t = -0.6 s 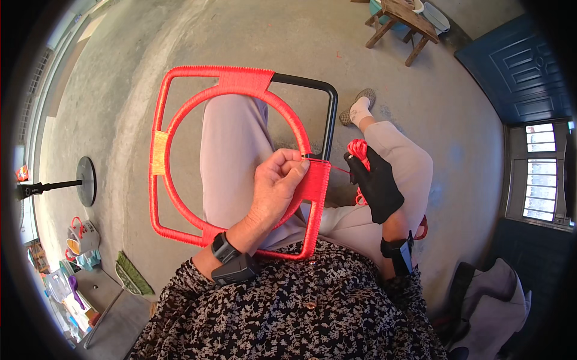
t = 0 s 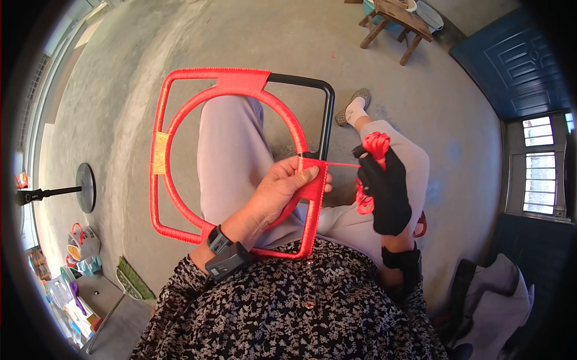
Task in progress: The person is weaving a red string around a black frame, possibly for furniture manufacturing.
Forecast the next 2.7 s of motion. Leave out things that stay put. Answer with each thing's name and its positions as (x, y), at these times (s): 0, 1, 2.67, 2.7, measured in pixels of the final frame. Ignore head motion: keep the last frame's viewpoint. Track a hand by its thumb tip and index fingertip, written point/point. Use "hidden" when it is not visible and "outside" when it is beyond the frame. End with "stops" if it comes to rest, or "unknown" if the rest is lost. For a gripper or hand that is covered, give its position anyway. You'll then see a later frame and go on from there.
black frame wrapped in red string: (313, 183) (200, 180) (195, 179) (199, 175)
bundle of red string: (373, 157) (286, 194) (213, 217) (222, 211)
left hand: (315, 165)/(323, 169) (188, 162)/(222, 155) (179, 169)/(225, 167) (183, 168)/(227, 170)
right hand: (359, 156)/(356, 151) (273, 203)/(263, 197) (219, 198)/(196, 183) (223, 195)/(204, 176)

